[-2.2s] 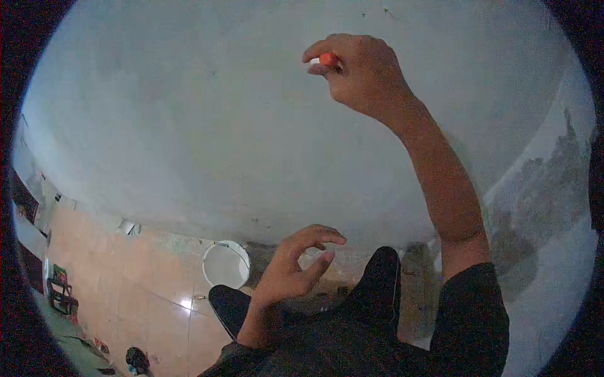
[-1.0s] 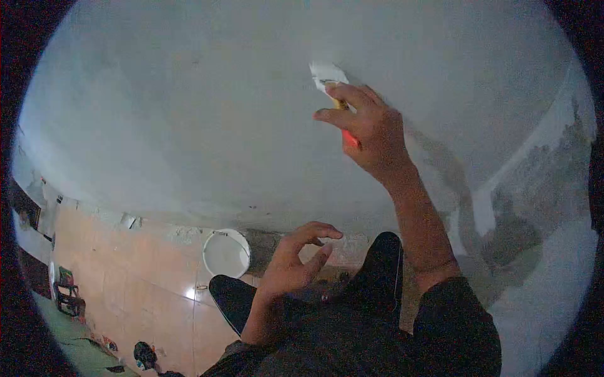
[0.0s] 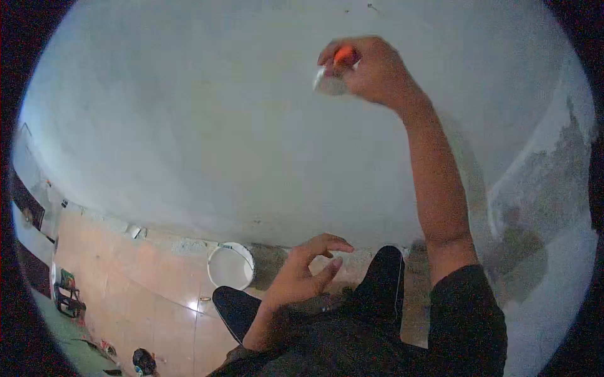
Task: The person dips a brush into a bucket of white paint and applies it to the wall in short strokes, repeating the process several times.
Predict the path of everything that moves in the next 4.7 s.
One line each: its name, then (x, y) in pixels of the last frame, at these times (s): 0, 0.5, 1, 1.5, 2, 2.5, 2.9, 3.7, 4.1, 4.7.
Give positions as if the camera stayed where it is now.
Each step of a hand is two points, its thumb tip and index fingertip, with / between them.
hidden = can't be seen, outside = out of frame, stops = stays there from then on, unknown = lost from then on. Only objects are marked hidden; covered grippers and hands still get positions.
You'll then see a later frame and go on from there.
paintbrush with yellow and orange handle: (335, 70) (337, 114) (335, 166) (298, 107) (301, 183) (293, 94) (308, 150) (349, 100) (323, 204) (275, 256)
left hand: (339, 262)/(349, 249) (336, 249)/(346, 236) (334, 257)/(345, 244) (324, 262)/(333, 249) (313, 263)/(320, 252) (321, 266)/(329, 254) (326, 265)/(336, 255) unknown
right hand: (337, 70)/(329, 64) (340, 150)/(331, 142) (339, 179)/(332, 173) (311, 145)/(293, 138) (305, 206)/(296, 202) (300, 110)/(284, 103) (310, 178)/(303, 176) (349, 135)/(339, 131) (322, 228)/(315, 222) (277, 255)/(277, 252)

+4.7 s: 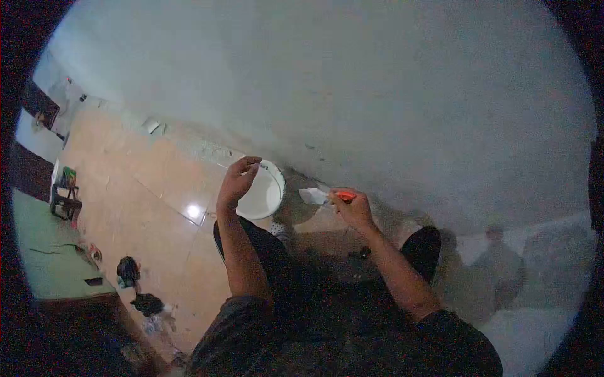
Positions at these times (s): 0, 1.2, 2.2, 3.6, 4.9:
paintbrush with yellow and orange handle: (327, 197) (261, 160) (271, 196) hidden (267, 205)
white paint bucket: (257, 189) (244, 174) (254, 189) stops
left hand: (257, 167)/(259, 162) (230, 164)/(231, 159) (228, 166)/(229, 163) (234, 164)/(234, 161) (233, 165)/(232, 162)
right hand: (330, 198)/(330, 192) (262, 161)/(264, 157) (278, 194)/(274, 195) (265, 197)/(265, 198) (269, 208)/(268, 204)

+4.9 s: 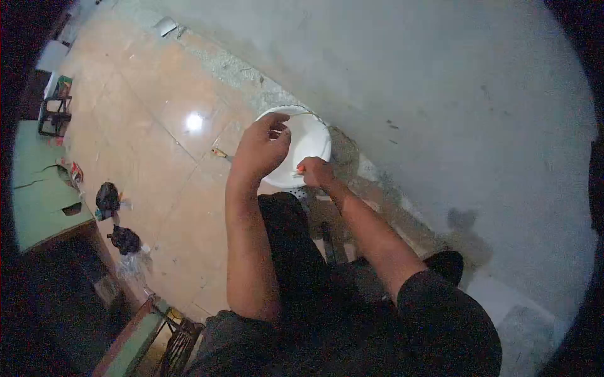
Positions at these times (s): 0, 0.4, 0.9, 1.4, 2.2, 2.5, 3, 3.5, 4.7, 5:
paintbrush with yellow and orange handle: (299, 171) (330, 166) (411, 242) (470, 297) (524, 281) (540, 281) (548, 280) hidden hidden (561, 283)
left hand: (288, 130)/(285, 120) (276, 127)/(279, 119) (328, 171)/(332, 163) (414, 306)/(423, 295) (471, 334)/(478, 331) (494, 344)/(500, 341) (502, 346)/(509, 346) (511, 356)/(516, 357) (513, 356)/(518, 356) (513, 352)/(520, 352)
right hand: (302, 176)/(300, 170) (350, 170)/(342, 171) (425, 262)/(414, 251) (453, 325)/(453, 297) (511, 297)/(512, 290) (531, 294)/(524, 290) (543, 289)/(533, 285) unknown

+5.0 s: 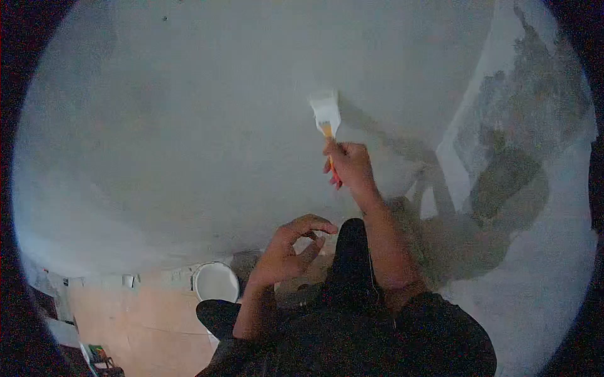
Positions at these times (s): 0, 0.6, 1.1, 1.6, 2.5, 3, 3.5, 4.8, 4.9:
paintbrush with yellow and orange handle: (327, 133) (340, 162) (325, 152) (314, 154) (275, 202) (225, 139) (271, 196) (233, 181) (223, 176)
left hand: (320, 241)/(333, 229) (318, 252)/(332, 240) (316, 247)/(328, 236) (307, 258)/(319, 248) (277, 280)/(288, 268) (279, 287)/(291, 275) (274, 283)/(286, 274) (255, 292)/(262, 283) (253, 296)/(261, 287)
right hand: (330, 143)/(325, 158) (335, 152)/(340, 168) (326, 157)/(324, 177) (314, 153)/(316, 169) (274, 207)/(277, 222) (221, 134)/(230, 150) (271, 199)/(273, 219) (232, 187)/(234, 196) (219, 175)/(222, 186)

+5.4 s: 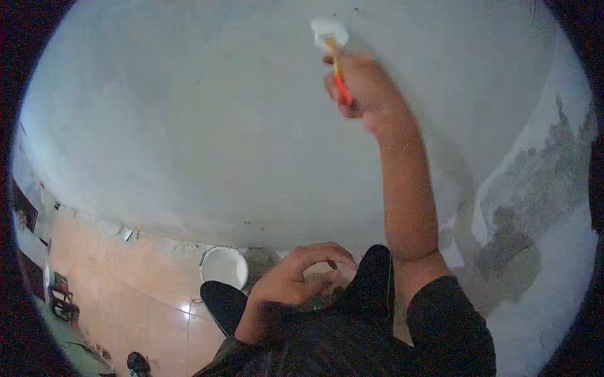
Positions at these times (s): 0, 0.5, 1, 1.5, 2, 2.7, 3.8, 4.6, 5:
paintbrush with yellow and orange handle: (334, 53) (323, 176) (340, 172) (335, 170) (343, 184) (327, 206) (325, 211) (334, 173) (315, 240)
left hand: (335, 276)/(353, 265) (332, 278)/(351, 264) (338, 281)/(357, 272) (349, 279)/(365, 270) (357, 281)/(371, 273) (347, 273)/(359, 262) (329, 267)/(345, 256) (319, 263)/(330, 257) (288, 256)/(293, 250)
right hand: (334, 47)/(325, 64) (322, 179)/(316, 190) (339, 161)/(337, 174) (336, 180)/(331, 187) (342, 180)/(340, 198) (327, 209)/(326, 221) (328, 217)/(328, 220) (333, 183)/(327, 195) (314, 239)/(318, 245)

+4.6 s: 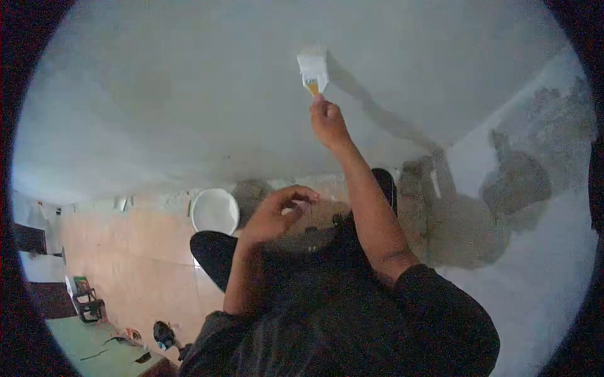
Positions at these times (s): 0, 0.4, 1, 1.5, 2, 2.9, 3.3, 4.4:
paintbrush with yellow and orange handle: (314, 88) (305, 169) (259, 204) (229, 210) (229, 211) (235, 225) (231, 221) (248, 198)
left hand: (303, 208)/(315, 199) (267, 199)/(272, 191) (197, 209)/(199, 203) (176, 218)/(174, 211) (184, 212)/(182, 205) (183, 219)/(182, 213) (184, 217)/(182, 211) (181, 201)/(180, 195)
right hand: (313, 101)/(308, 116) (303, 168)/(308, 174) (263, 208)/(268, 207) (230, 210)/(231, 206) (228, 212)/(230, 211) (238, 224)/(237, 223) (236, 224)/(235, 222) (263, 191)/(260, 195)

